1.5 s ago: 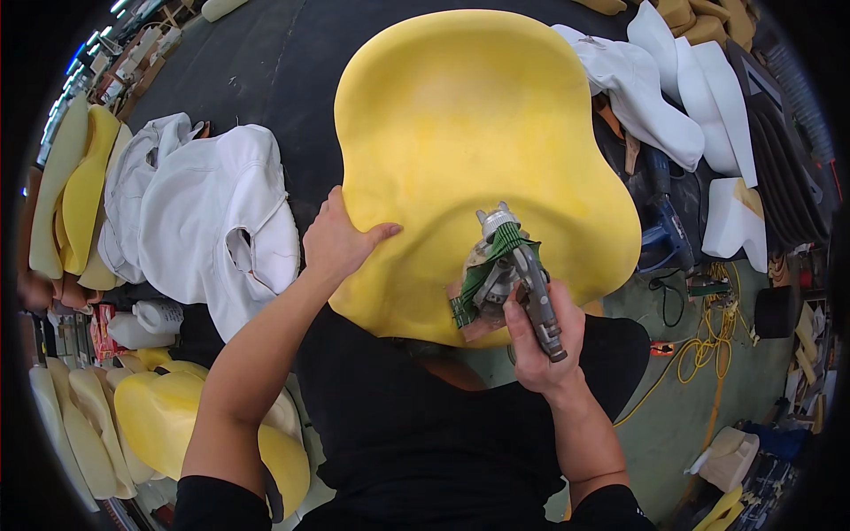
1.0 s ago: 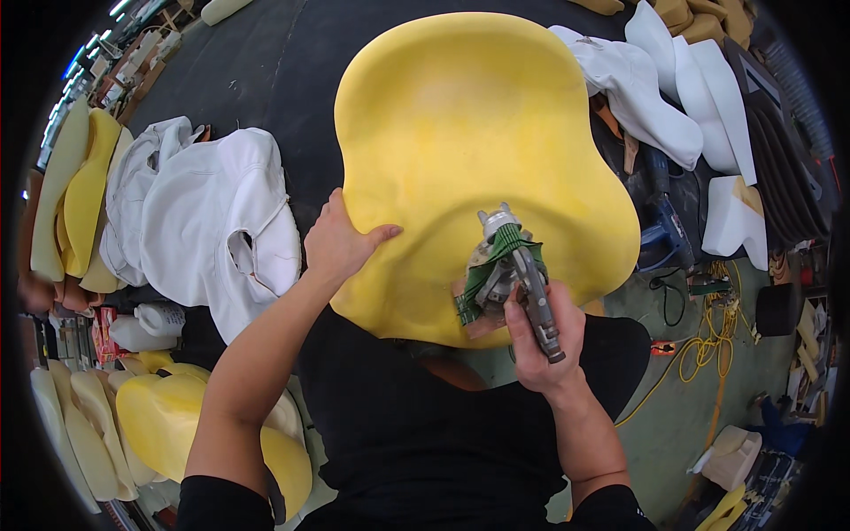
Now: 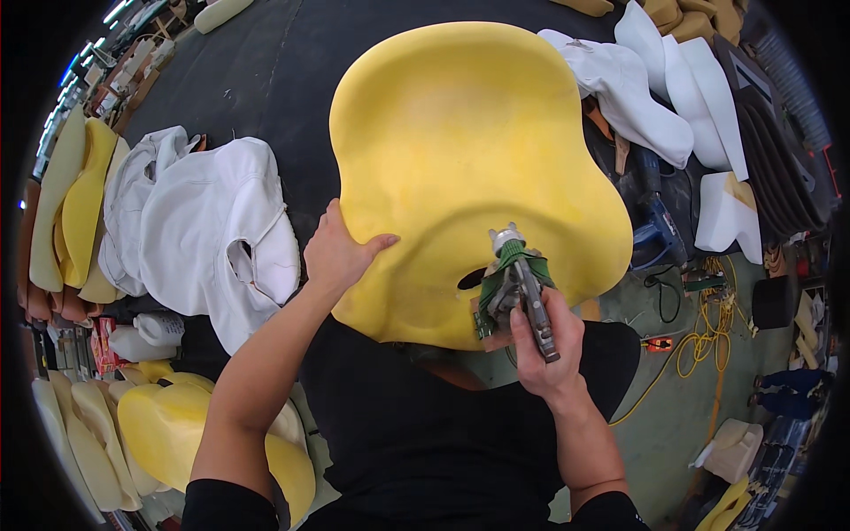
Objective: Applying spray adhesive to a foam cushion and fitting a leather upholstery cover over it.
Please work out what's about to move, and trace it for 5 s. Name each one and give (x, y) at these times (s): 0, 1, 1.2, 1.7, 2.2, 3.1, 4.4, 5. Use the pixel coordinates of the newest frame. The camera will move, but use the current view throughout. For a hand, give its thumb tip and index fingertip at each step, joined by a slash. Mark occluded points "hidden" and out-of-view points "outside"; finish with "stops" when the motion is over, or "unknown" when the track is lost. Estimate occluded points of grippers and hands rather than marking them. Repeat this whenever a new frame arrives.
metal spray gun with green strap: (515, 289) (519, 297) (518, 296) (532, 286) (548, 273) (539, 271) (548, 282) (529, 285)
right hand: (515, 313)/(524, 299) (524, 315)/(532, 303) (522, 314)/(530, 303) (536, 306)/(545, 295) (548, 292)/(558, 282) (537, 292)/(548, 280) (549, 299)/(557, 289) (533, 298)/(539, 287)

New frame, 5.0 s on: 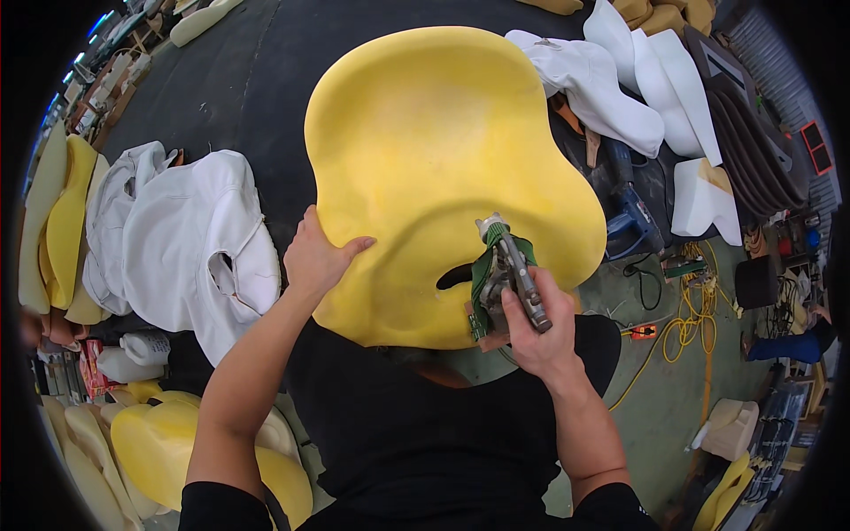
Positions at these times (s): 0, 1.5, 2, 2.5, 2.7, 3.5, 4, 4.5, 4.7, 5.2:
metal spray gun with green strap: (505, 279) (490, 276) (475, 280) (467, 277) (476, 279) (503, 278) (466, 276) (518, 267) stops
right hand: (509, 291)/(514, 280) (494, 293)/(501, 281) (482, 298)/(488, 282) (476, 295)/(478, 278) (484, 297)/(485, 281) (505, 290)/(510, 276) (474, 287)/(478, 275) (517, 277)/(526, 266) (523, 274)/(532, 264) (525, 276)/(533, 264)

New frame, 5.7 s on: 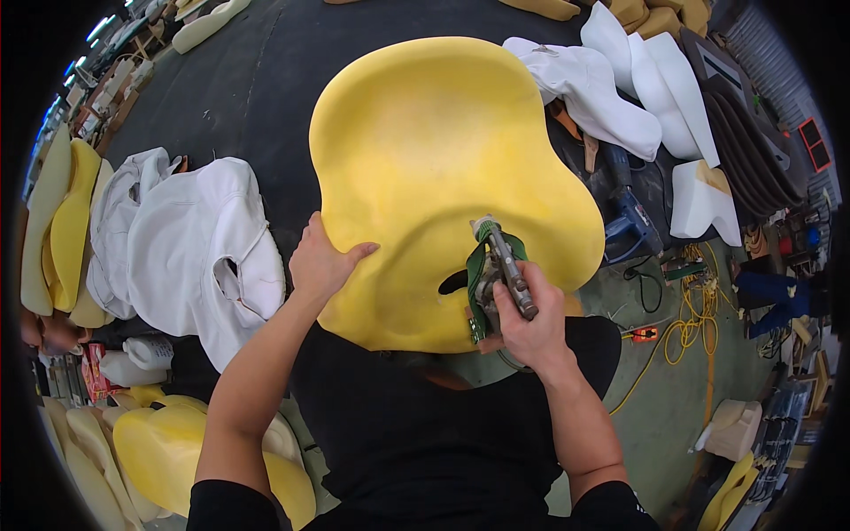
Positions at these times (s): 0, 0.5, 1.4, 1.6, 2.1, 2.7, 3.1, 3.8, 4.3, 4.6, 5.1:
metal spray gun with green strap: (497, 277) (460, 268) (463, 264) (466, 265) (467, 263) (492, 271) (488, 266) (476, 272) (477, 276) (463, 274) (467, 277)
right hand: (499, 286)/(506, 274) (466, 278)/(471, 260) (468, 280)/(474, 264) (472, 281)/(478, 265) (469, 279)/(476, 259) (495, 276)/(500, 260) (489, 274)/(496, 262) (479, 279)/(484, 267) (481, 283)/(486, 269) (471, 281)/(475, 271) (472, 283)/(476, 269)

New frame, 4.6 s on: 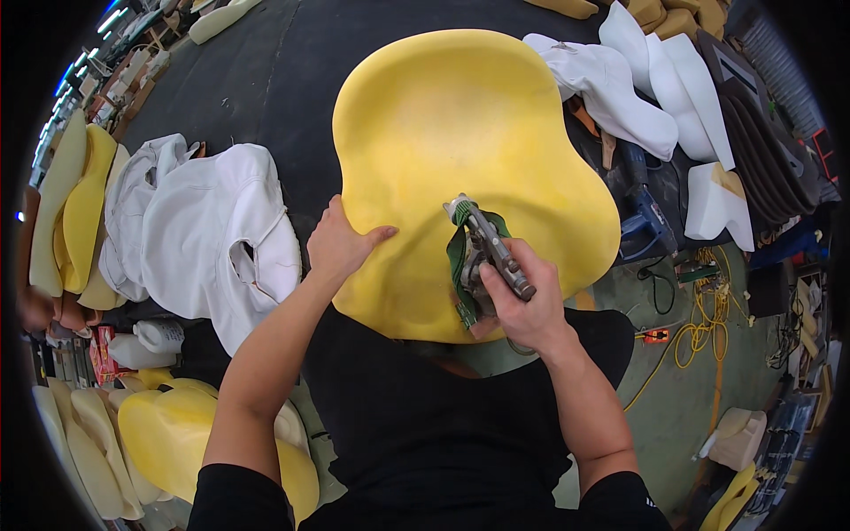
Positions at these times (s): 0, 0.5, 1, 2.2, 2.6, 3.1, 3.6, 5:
yellow foam seat cushion: (465, 186) (465, 187) (465, 186) (464, 187) (465, 186) (466, 188) (465, 187) (455, 206)
metal spray gun with green strap: (481, 260) (484, 263) (490, 257) (537, 259) (551, 247) (549, 251) (538, 255) (613, 214)
left hand: (393, 232)/(345, 206) (394, 231)/(345, 204) (393, 232)/(344, 204) (392, 232)/(345, 205) (392, 233)/(344, 206) (392, 232)/(344, 204) (392, 232)/(344, 206) (367, 243)/(331, 216)
right hand: (488, 267)/(492, 257) (489, 269)/(494, 255) (495, 264)/(498, 250) (541, 258)/(546, 248) (555, 246)/(561, 236) (551, 247)/(557, 240) (539, 253)/(545, 246) (628, 211)/(620, 204)

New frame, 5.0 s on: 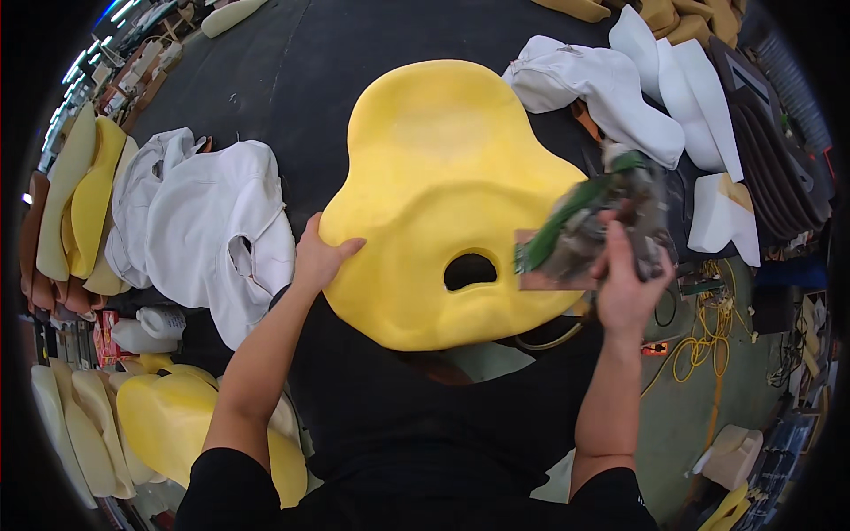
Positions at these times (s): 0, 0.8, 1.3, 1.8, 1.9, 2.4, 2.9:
metal spray gun with green strap: (600, 226) (514, 225) (520, 230) (507, 228) (507, 227) (572, 230) (754, 323)
left hand: (360, 243)/(327, 215) (361, 274)/(317, 237) (360, 272)/(316, 237) unknown
right hand: (616, 223)/(608, 216) (517, 219)/(522, 213) (521, 221)/(527, 215) (510, 221)/(516, 213) (510, 221)/(516, 214) (584, 225)/(574, 221) (768, 337)/(768, 330)

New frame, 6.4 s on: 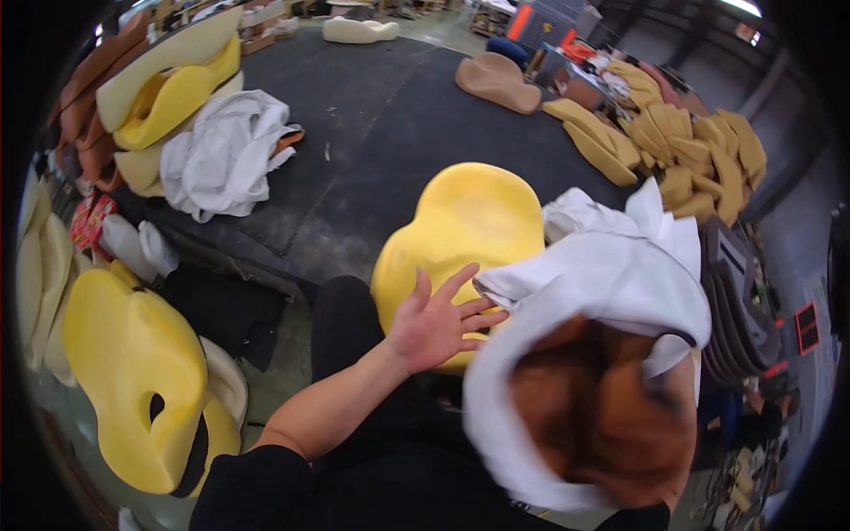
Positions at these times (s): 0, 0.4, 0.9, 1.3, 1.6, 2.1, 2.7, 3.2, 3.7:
brown leather cover with white lining: (591, 365) (579, 380) (566, 379) (649, 346) (646, 361) (548, 395) (508, 383) (515, 266) (472, 284)
left hand: (457, 284)/(502, 278) (539, 396)/(545, 313) (561, 272)/(569, 265) (761, 218)/(747, 205) (592, 224)/(594, 215) (464, 398)/(474, 367) (422, 394)/(444, 384) (479, 153)/(485, 172) (462, 163)/(457, 180)
right hand: (640, 288)/(644, 250) (583, 338)/(597, 287) (655, 407)/(657, 365) (689, 369)/(725, 314) (803, 298)/(797, 257) (626, 356)/(618, 343) (572, 403)/(544, 351) (598, 209)/(582, 207) (539, 206)/(541, 210)

